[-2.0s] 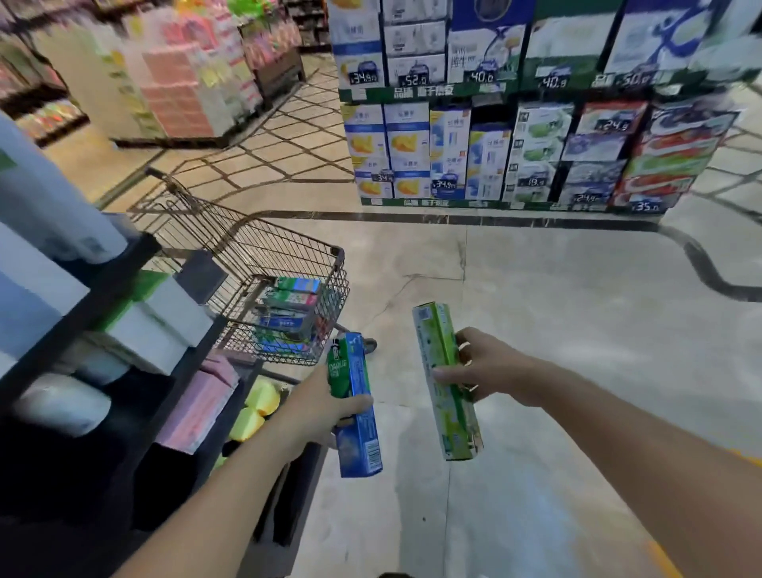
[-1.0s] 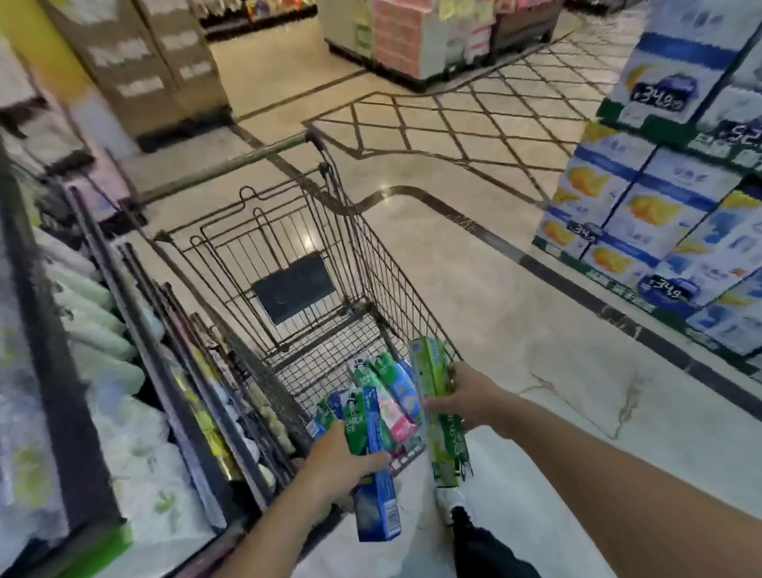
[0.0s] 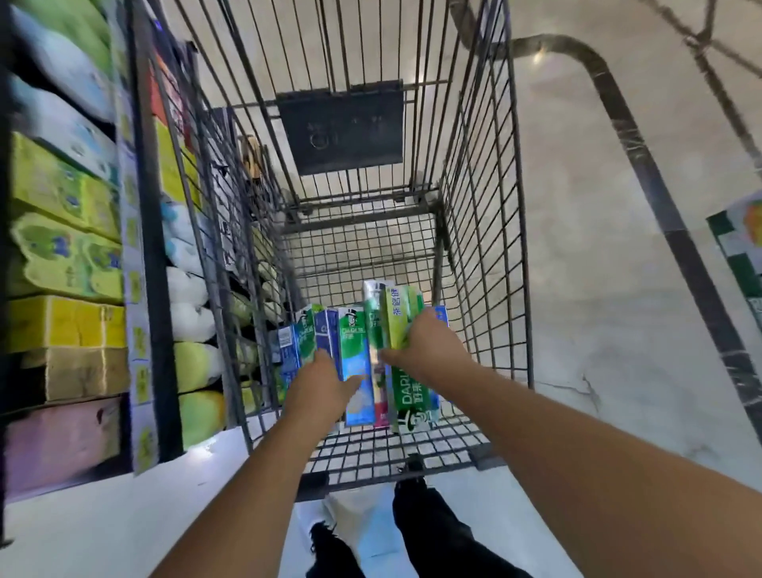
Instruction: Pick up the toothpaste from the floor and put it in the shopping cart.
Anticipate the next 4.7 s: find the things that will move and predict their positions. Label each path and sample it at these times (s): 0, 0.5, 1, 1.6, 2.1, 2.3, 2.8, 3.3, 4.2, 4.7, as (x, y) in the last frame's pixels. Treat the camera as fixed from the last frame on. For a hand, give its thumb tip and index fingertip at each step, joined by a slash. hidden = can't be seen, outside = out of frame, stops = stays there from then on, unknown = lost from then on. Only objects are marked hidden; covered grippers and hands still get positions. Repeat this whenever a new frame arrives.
blue and green Darlie toothpaste box: (355, 366) (345, 381) (345, 381) (345, 381) (345, 381) (345, 381) hidden hidden hidden hidden
green and yellow Darlie toothpaste box: (402, 355) (378, 365) (376, 393) (376, 393) (376, 393) (376, 393) hidden hidden hidden hidden
left hand: (359, 376)/(327, 364) (302, 416)/(293, 416) outside/(164, 508) unknown
right hand: (380, 353)/(418, 326) (361, 382)/(398, 364) outside/(392, 514) unknown

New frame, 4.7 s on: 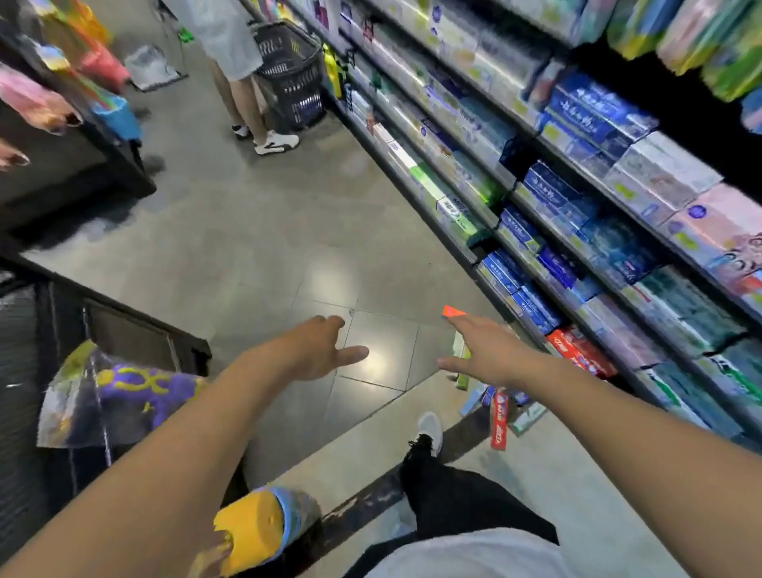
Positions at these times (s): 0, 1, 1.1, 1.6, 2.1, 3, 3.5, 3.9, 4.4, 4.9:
orange and light blue toothpaste box: (454, 312) (454, 312) (454, 312) (454, 312) (454, 312) (470, 320) (474, 299) (483, 246) (573, 248) outside
green, white and pink Darlie toothpaste box: (457, 347) (457, 347) (457, 347) (457, 347) (457, 347) (476, 359) (483, 342) (504, 300) (582, 360) outside
left hand: (367, 349)/(341, 318) (492, 211)/(495, 203) (489, 223)/(492, 216) (458, 297)/(457, 288) (460, 305)/(467, 297) (458, 326)/(466, 313) (474, 304)/(476, 301) (484, 254)/(486, 253) (567, 267)/(583, 259) outside
right hand: (435, 360)/(445, 313) (518, 243)/(553, 253) (514, 253)/(547, 260) (469, 326)/(479, 334) (449, 344)/(468, 348) (467, 351)/(482, 359) (475, 335)/(488, 346) (494, 288)/(507, 303) (574, 343)/(589, 376) outside

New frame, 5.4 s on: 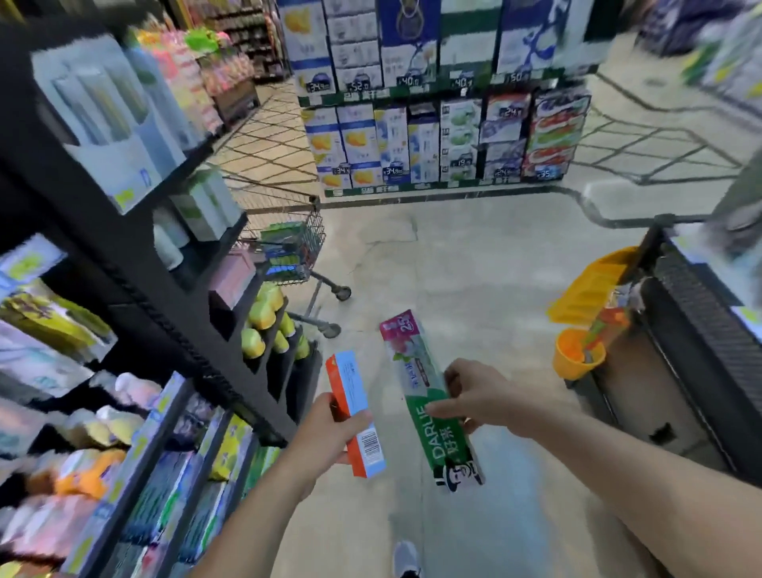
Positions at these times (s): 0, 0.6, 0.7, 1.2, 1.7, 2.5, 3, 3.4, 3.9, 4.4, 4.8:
orange and light blue toothpaste box: (355, 414) (353, 249) (358, 233) (349, 184) (302, 178) (279, 218) (278, 247) (278, 256) (271, 240) (285, 241) (285, 241)
green, white and pink Darlie toothpaste box: (430, 399) (401, 243) (403, 223) (386, 172) (326, 163) (291, 206) (300, 233) (303, 238) (295, 220) (308, 221) (308, 221)
left hand: (370, 413)/(360, 406) (363, 245)/(356, 244) (368, 226)/(358, 229) (358, 177)/(352, 180) (308, 164)/(300, 173) (280, 201)/(276, 210) (278, 231)/(275, 235) (276, 237)/(273, 244) (276, 218)/(274, 227) (256, 187)/(249, 210) (275, 182)/(264, 212)
right hand: (427, 412)/(442, 392) (394, 235)/(406, 232) (398, 215)/(409, 212) (383, 161)/(390, 160) (319, 151)/(326, 150) (285, 194)/(285, 192) (298, 223)/(295, 218) (299, 229)/(298, 226) (285, 204)/(285, 206) (269, 179)/(263, 186) (276, 177)/(259, 187)

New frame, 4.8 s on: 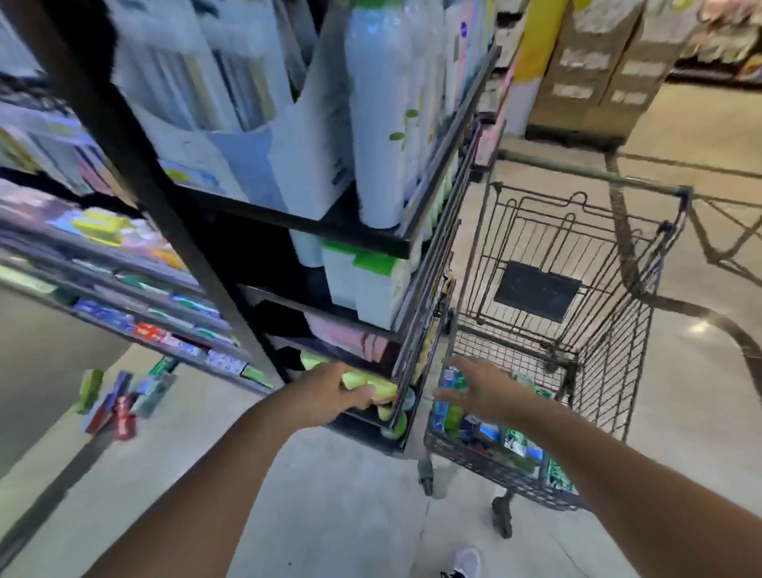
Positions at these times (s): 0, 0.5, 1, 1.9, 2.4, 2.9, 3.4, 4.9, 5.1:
orange and light blue toothpaste box: (96, 414) (96, 414) (96, 414) (96, 414) (96, 414) (96, 414) (96, 414) (82, 404) (48, 381)
red Zhonghua toothpaste box: (124, 418) (124, 418) (124, 418) (124, 418) (124, 418) (124, 418) (124, 418) (120, 400) (94, 388)
left hand: (380, 386)/(349, 366) outside outside outside outside outside (25, 382)/(28, 382) (79, 405)/(79, 399) (46, 381)/(48, 374)
right hand: (431, 392)/(442, 358) (62, 559)/(101, 480) outside outside outside outside (61, 385)/(86, 381) (103, 396)/(127, 383) (75, 385)/(100, 373)

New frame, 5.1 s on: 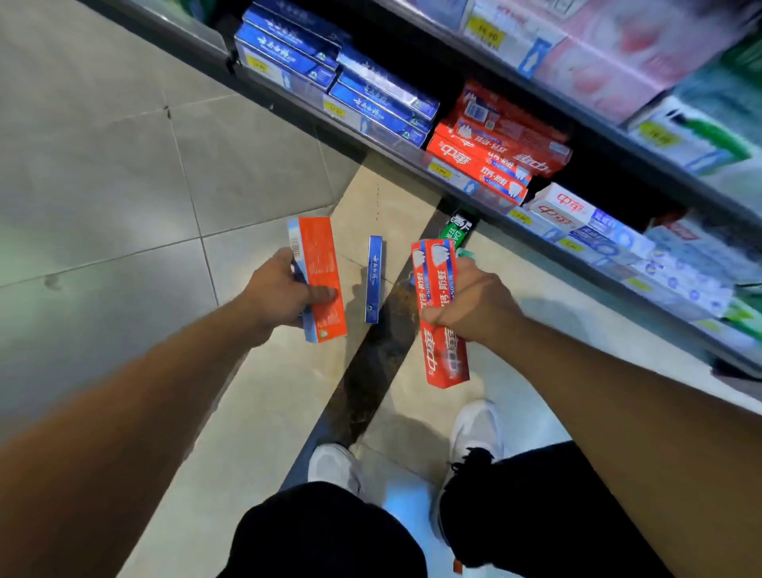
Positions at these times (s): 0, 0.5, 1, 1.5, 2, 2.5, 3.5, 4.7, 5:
orange and light blue toothpaste box: (317, 278) hidden hidden hidden hidden hidden hidden outside outside
red Zhonghua toothpaste box: (439, 312) hidden hidden hidden hidden hidden hidden outside outside

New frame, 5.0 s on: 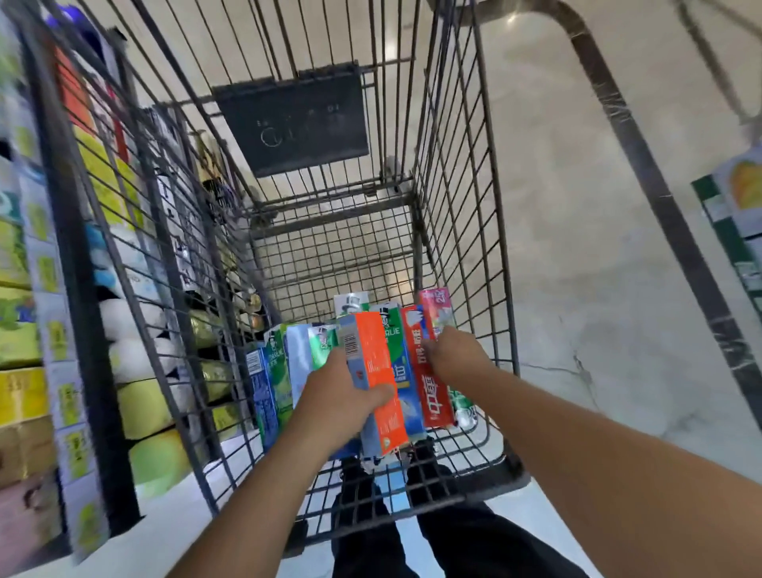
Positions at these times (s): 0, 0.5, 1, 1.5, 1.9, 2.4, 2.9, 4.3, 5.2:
orange and light blue toothpaste box: (373, 383) (427, 366) (426, 367) (426, 370) (426, 370) hidden hidden hidden hidden
red Zhonghua toothpaste box: (426, 366) (443, 394) (443, 394) (443, 394) (443, 394) hidden hidden hidden hidden
left hand: (393, 384)/(371, 359) (457, 374)/(419, 357) (420, 369)/(390, 333) (242, 455)/(161, 389) outside unknown
right hand: (420, 338)/(433, 350) (429, 288)/(441, 292) (423, 326)/(437, 308) (383, 397)/(393, 270) outside/(309, 443) unknown

